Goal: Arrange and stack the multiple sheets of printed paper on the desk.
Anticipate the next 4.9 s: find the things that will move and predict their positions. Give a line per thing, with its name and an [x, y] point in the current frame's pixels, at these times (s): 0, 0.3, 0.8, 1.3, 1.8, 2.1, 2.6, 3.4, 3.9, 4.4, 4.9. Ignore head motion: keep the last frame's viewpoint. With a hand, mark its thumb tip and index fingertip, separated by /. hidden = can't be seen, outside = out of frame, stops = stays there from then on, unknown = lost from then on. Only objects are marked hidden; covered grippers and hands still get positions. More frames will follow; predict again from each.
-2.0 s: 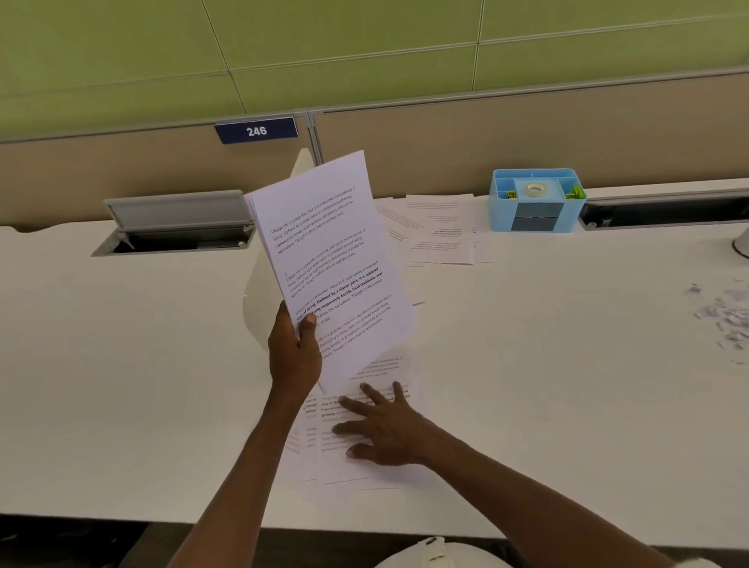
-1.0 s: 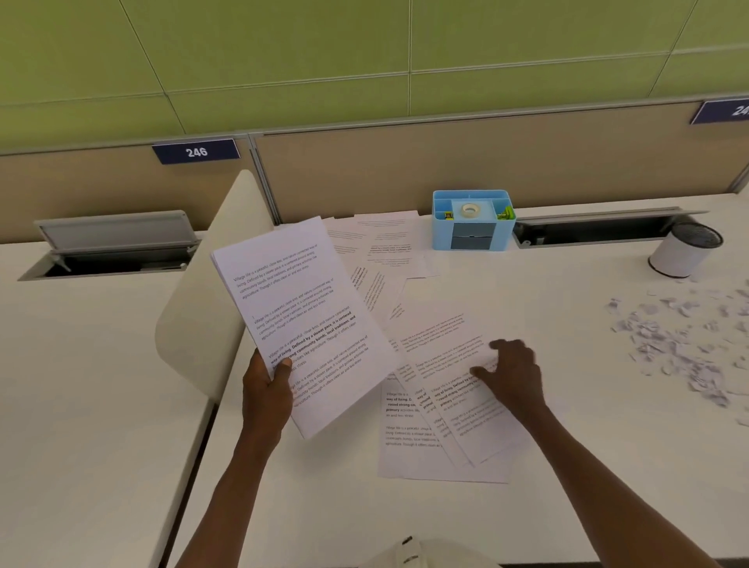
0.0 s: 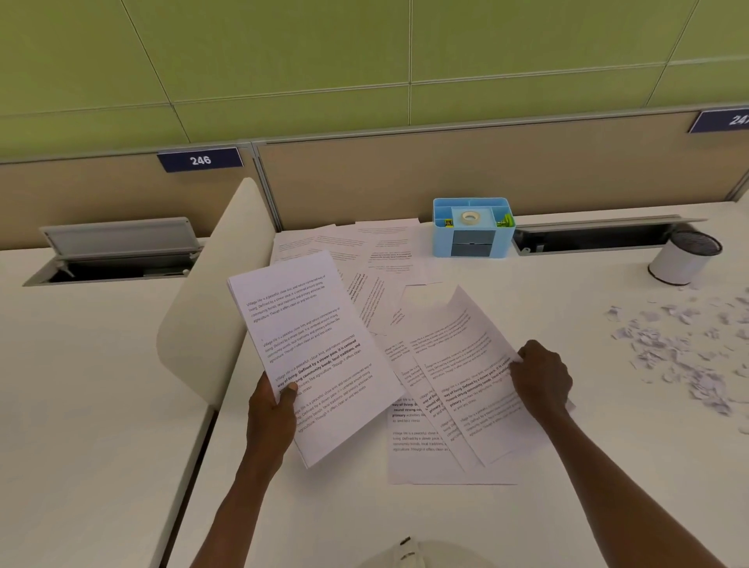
stack of printed paper: [315, 354] [331, 365] [325, 370] [360, 351] [359, 333] [360, 330] [321, 333] [317, 340] [334, 354] [337, 360] [356, 361]
printed paper sheet: [480, 375] [487, 357] [400, 336] [358, 337] hidden hidden hidden hidden hidden hidden hidden
few printed paper sheets: [424, 392] [424, 392] [424, 392] [424, 392] [424, 392] [424, 392] [454, 378] [475, 358] [474, 313] [484, 261] [420, 261]
left hand: [291, 386]/[287, 363] [302, 391]/[301, 369] [328, 381]/[331, 362] [321, 353]/[337, 347] [339, 368]/[319, 349] [335, 374]/[323, 356] [302, 368]/[293, 350] [300, 372]/[292, 355] [311, 380]/[306, 363] [311, 384]/[308, 367] [342, 367]/[342, 351]
right hand: [523, 365]/[524, 361] [528, 346]/[526, 345] [441, 334]/[451, 338] [395, 349]/[407, 337] [394, 362]/[401, 337] [396, 368]/[398, 345] [476, 388]/[524, 374] [511, 335]/[518, 328] [523, 273]/[523, 269] [551, 220]/[551, 216] [503, 244]/[504, 245]

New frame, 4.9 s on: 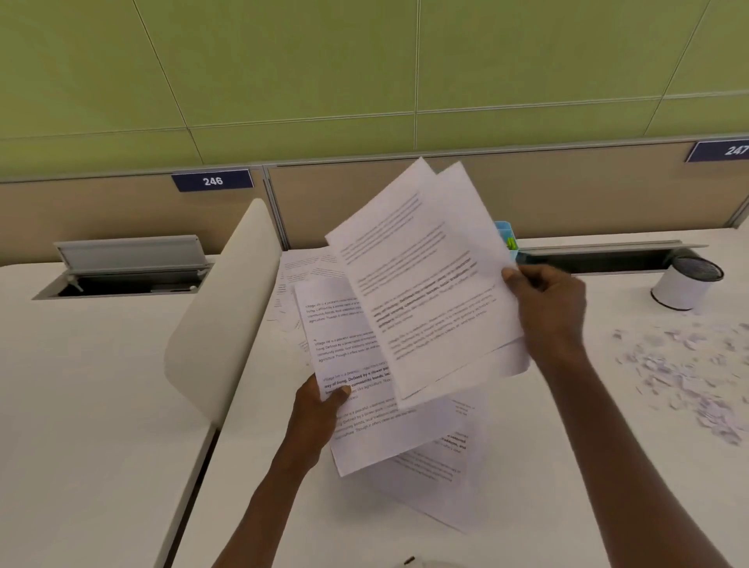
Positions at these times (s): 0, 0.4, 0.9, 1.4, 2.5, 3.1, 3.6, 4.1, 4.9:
stack of printed paper: [360, 381] [369, 390] [385, 368] [388, 349] [382, 358] [375, 357] [292, 346] [297, 349] [388, 367]
few printed paper sheets: [427, 285] [385, 352] [386, 348] hidden hidden hidden hidden hidden hidden
printed paper sheet: [433, 463] [433, 463] [433, 463] [433, 463] [433, 463] [433, 463] [416, 426] [417, 396] [450, 293]
left hand: [347, 387]/[346, 370] [357, 389]/[356, 375] [334, 357]/[358, 355] [358, 355]/[341, 340] [356, 386]/[335, 366] [341, 392]/[333, 373] [268, 384]/[259, 363] [272, 375]/[268, 357] [362, 370]/[365, 359]
right hand: [507, 268]/[508, 269] [438, 349]/[459, 354] [421, 357]/[435, 338] [419, 349]/[440, 324] [414, 375]/[420, 351] [419, 409]/[436, 384] [462, 441]/[498, 421] [496, 414]/[513, 405] [432, 350]/[448, 337]

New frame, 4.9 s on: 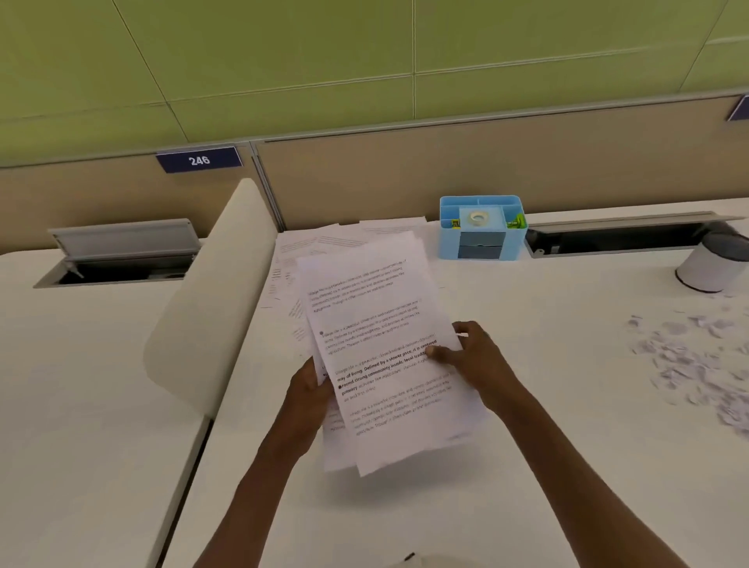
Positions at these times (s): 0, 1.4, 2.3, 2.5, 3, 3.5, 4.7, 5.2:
stack of printed paper: [377, 365] [324, 356] [261, 343] [272, 348] [295, 360] [292, 367] stops
few printed paper sheets: [331, 321] [331, 321] [331, 321] [331, 321] [384, 348] [393, 343] [403, 357] [309, 315]
few printed paper sheets: hidden hidden [265, 360] [269, 389] [268, 441] stops
left hand: [348, 369]/[352, 357] [293, 391]/[277, 373] [240, 363]/[232, 345] [250, 368]/[242, 349] [271, 373]/[267, 356] [265, 380]/[259, 364] [269, 381]/[266, 368] [292, 370]/[289, 355]
right hand: [424, 347]/[443, 331] [363, 400]/[366, 375] [378, 387]/[390, 352] [395, 411]/[411, 375] [441, 351]/[471, 329] [453, 354]/[472, 342] [494, 367]/[502, 377] [423, 334]/[427, 334]

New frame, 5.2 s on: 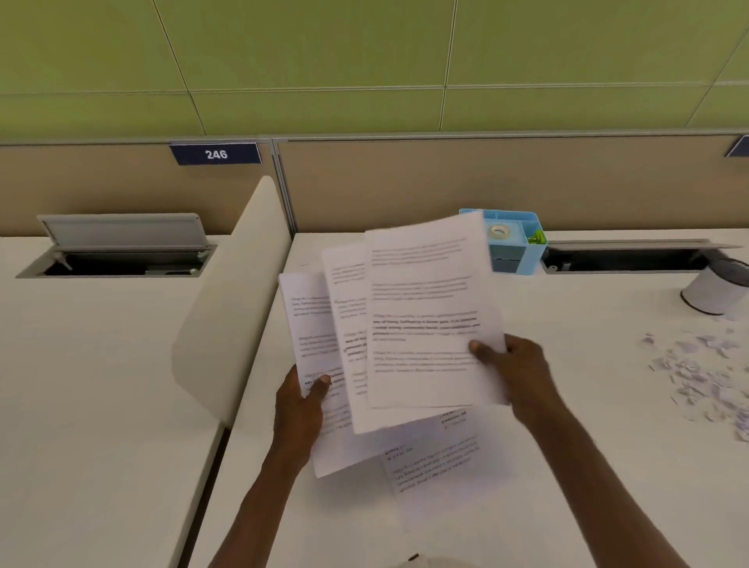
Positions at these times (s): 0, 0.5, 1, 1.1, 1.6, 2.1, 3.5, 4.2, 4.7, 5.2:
stack of printed paper: [328, 375] [386, 375] [379, 326] [386, 334] [383, 333] [373, 332] [311, 357] [337, 384] [362, 408] [419, 380]
few printed paper sheets: [424, 316] [394, 355] [391, 317] hidden hidden hidden hidden hidden hidden hidden
few printed paper sheets: [439, 459] [439, 459] [439, 459] [439, 459] [439, 459] [439, 459] [470, 373] [494, 324] [459, 394] [530, 385]
left hand: [328, 375]/[325, 359] [356, 374]/[361, 376] [338, 348]/[336, 331] [350, 348]/[336, 333] [349, 335]/[325, 316] [348, 356]/[328, 337] [294, 369]/[290, 351] [316, 382]/[317, 370] [361, 374]/[366, 374] [368, 351]/[381, 352]
right hand: [470, 343]/[475, 343] [424, 358]/[428, 347] [424, 330]/[430, 314] [418, 338]/[430, 318] [417, 329]/[424, 307] [409, 350]/[415, 329] [485, 365]/[503, 350] [519, 312]/[527, 303] [443, 355]/[448, 350] [444, 358]/[462, 350]

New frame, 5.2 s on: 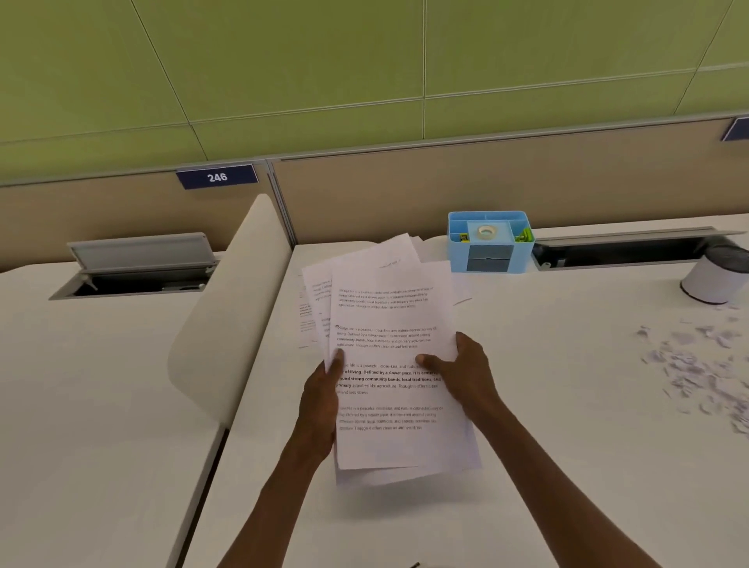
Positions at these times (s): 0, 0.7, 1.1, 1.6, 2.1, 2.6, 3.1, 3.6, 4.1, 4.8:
stack of printed paper: [393, 377] [398, 341] [399, 332] [399, 338] [401, 344] [399, 345] [393, 350] [395, 347] [387, 352] [314, 399]
left hand: [341, 351]/[357, 352] [375, 348]/[344, 333] [370, 336]/[343, 317] [370, 326]/[332, 307] [358, 319]/[333, 303] [370, 337]/[338, 314] [373, 355]/[342, 332] [366, 367]/[349, 345] [358, 376]/[345, 358] [293, 415]/[288, 392]
right hand: [417, 356]/[437, 348] [430, 344]/[454, 323] [438, 329]/[445, 308] [429, 316]/[441, 293] [436, 303]/[448, 278] [431, 322]/[443, 295] [424, 312]/[457, 252] [440, 350]/[440, 327] [432, 365]/[434, 349] [404, 375]/[429, 364]

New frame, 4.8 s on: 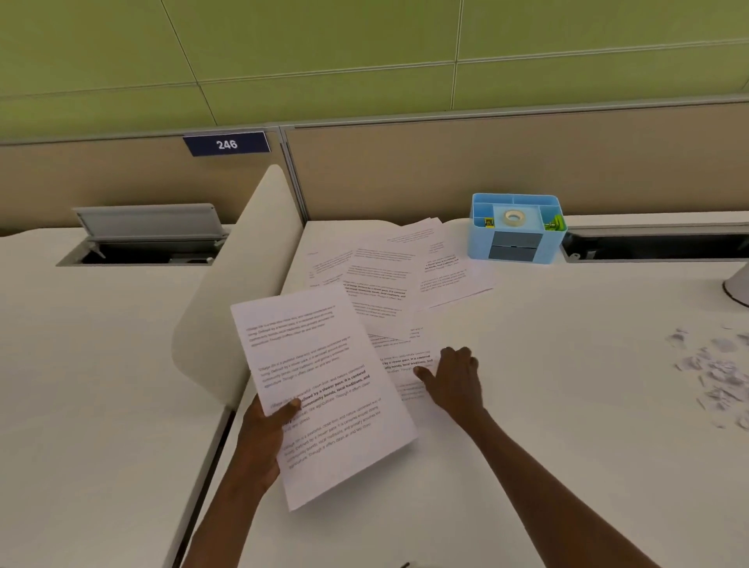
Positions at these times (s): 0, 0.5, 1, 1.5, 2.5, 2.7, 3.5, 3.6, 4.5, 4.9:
stack of printed paper: [323, 389] [304, 371] [332, 366] [342, 373] [370, 378] [367, 380] [358, 389] [366, 387] [434, 347] [439, 340]
printed paper sheet: [404, 365] [406, 376] [595, 447] [595, 447] [595, 447] [587, 476] [462, 344] [433, 347] hidden hidden
printed paper sheet: [380, 285] [375, 289] [418, 340] [441, 375] [530, 372] [532, 375] [523, 292] [494, 298] [451, 312] hidden
left hand: [301, 405]/[296, 380] [280, 385]/[275, 359] [310, 381]/[308, 354] [321, 387]/[317, 360] [346, 391]/[341, 365] [343, 395]/[339, 368] [335, 395]/[331, 374] [351, 391]/[346, 369] [391, 342]/[394, 325] [408, 341]/[387, 318]
right hand: [418, 368]/[444, 357] [395, 346]/[395, 333] [497, 389]/[485, 379] [458, 387]/[496, 358] [579, 394]/[597, 384] [584, 400]/[597, 395] [554, 351]/[558, 342] [524, 350]/[528, 340] [477, 345]/[487, 328] [471, 337]/[491, 315]

